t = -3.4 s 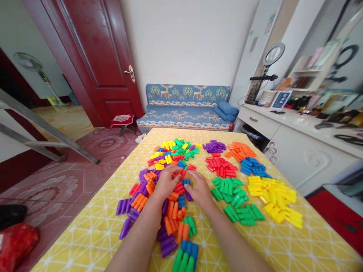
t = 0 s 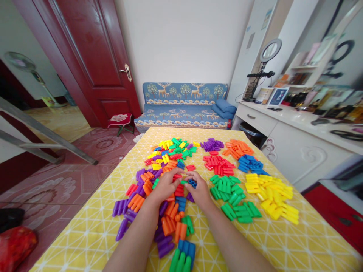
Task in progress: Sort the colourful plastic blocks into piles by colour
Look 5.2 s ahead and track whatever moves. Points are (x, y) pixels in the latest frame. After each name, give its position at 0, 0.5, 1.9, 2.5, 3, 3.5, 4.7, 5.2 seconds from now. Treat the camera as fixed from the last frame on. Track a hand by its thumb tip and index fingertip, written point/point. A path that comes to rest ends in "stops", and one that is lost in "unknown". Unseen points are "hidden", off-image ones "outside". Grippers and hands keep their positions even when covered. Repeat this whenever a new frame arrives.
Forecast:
blue plastic block: (192, 183) (194, 181) (184, 178) (183, 178) (192, 172) (190, 173) (256, 166) (250, 168)
small green plastic block: hidden hidden hidden hidden (184, 183) (183, 183) (180, 174) (180, 173)
left hand: (181, 179)/(186, 172) (181, 177)/(185, 176) (178, 177)/(185, 170) (177, 177)/(184, 171) (181, 186)/(184, 177) (181, 185)/(183, 181) (179, 177)/(180, 172) (178, 177)/(180, 172)
right hand: (186, 185)/(186, 174) (189, 183)/(187, 175) (183, 183)/(184, 172) (183, 185)/(184, 173) (190, 177)/(194, 169) (188, 178)/(193, 169) (259, 167)/(253, 163) (255, 169)/(248, 168)

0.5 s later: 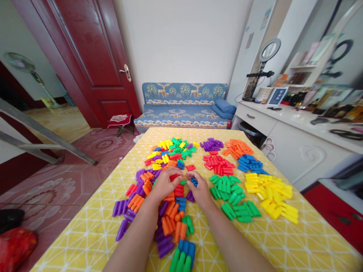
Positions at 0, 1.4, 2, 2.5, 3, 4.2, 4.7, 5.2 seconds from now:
blue plastic block: (193, 181) (183, 178) (183, 178) (192, 172) (190, 173) (255, 165) (250, 167) hidden
small green plastic block: hidden hidden hidden (184, 183) (183, 183) (180, 174) (180, 173) (184, 176)
left hand: (181, 177)/(185, 176) (177, 177)/(185, 170) (177, 177)/(184, 171) (181, 186)/(184, 177) (180, 185)/(183, 181) (178, 177)/(180, 172) stops
right hand: (189, 183)/(187, 175) (183, 183)/(183, 172) (182, 185)/(184, 173) (190, 177)/(194, 169) (188, 178)/(193, 168) (258, 166)/(253, 163) (255, 169)/(247, 168) (192, 188)/(186, 177)

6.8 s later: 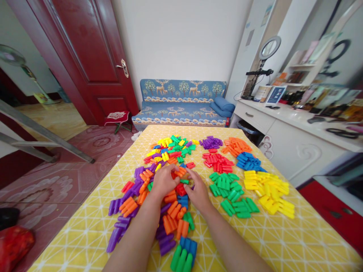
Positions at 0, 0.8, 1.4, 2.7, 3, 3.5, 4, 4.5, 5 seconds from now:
orange plastic block: (180, 172) (190, 174) (190, 175) (189, 175) (194, 175) (235, 141) (229, 144) hidden hidden
orange plastic block: hidden hidden (175, 172) (182, 171) (191, 167) (191, 167) (191, 167) (191, 167) (193, 176)
left hand: (177, 177)/(179, 172) (177, 183)/(183, 173) (178, 175)/(175, 171) (181, 173)/(178, 157) (178, 181)/(183, 172) (177, 179)/(183, 171) stops
right hand: (187, 185)/(185, 169) (193, 176)/(193, 170) (192, 176)/(192, 171) (191, 177)/(191, 172) (195, 174)/(196, 171) (235, 143)/(236, 139) (230, 146)/(230, 143) (194, 162)/(195, 158) (189, 180)/(190, 175)

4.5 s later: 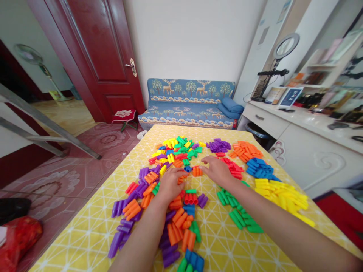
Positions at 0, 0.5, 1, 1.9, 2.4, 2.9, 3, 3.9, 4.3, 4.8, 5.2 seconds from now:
small green plastic block: (191, 191) (191, 191) (191, 191) (191, 191) (191, 191) (191, 191) (191, 191) (191, 191) (190, 185) (231, 171) (244, 186)
orange plastic block: (197, 171) (199, 181) (198, 181) (254, 148) hidden hidden hidden hidden hidden hidden hidden
small red plastic block: (197, 169) (197, 169) (197, 169) (197, 169) (197, 169) (199, 174) (208, 168) (215, 166) (216, 167) hidden hidden
right hand: (201, 166)/(202, 161) (195, 184)/(196, 179) (197, 186)/(197, 179) (256, 149)/(255, 146) (200, 177)/(190, 166) (201, 171)/(198, 168) (211, 165)/(209, 162) (216, 167)/(215, 165) (190, 189)/(189, 187) (233, 175)/(230, 172) (249, 191)/(242, 186)

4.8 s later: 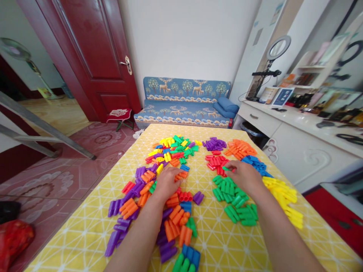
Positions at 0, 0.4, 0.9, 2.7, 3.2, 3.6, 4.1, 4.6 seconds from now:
small green plastic block: (226, 168) (238, 183) hidden hidden hidden hidden hidden hidden
small blue plastic block: (185, 168) (185, 168) (185, 168) (261, 165) hidden hidden hidden hidden
purple plastic block: (198, 197) (198, 197) (198, 197) (198, 197) (198, 197) (198, 198) (199, 190) (229, 148)
right hand: (227, 172)/(226, 170) (243, 188)/(237, 183) (222, 178)/(215, 175) (261, 165)/(262, 164) (247, 163)/(246, 160) (200, 205)/(190, 195) (198, 191)/(195, 187) (226, 149)/(227, 148)

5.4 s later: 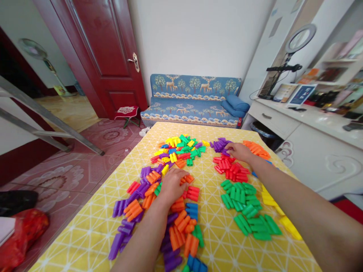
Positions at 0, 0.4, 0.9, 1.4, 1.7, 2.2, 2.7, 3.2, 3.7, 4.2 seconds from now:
yellow plastic block: (206, 144) (206, 144) (206, 144) (206, 144) (206, 144) (205, 142) (225, 152) (295, 191) (289, 194) hidden
right hand: (228, 152)/(226, 150) (226, 152)/(224, 151) (229, 147)/(229, 150) (230, 149)/(230, 150) (228, 148)/(226, 145) (206, 149)/(201, 147) (222, 154)/(224, 149) (293, 191)/(289, 186) (283, 191)/(280, 188) (236, 191)/(232, 179)

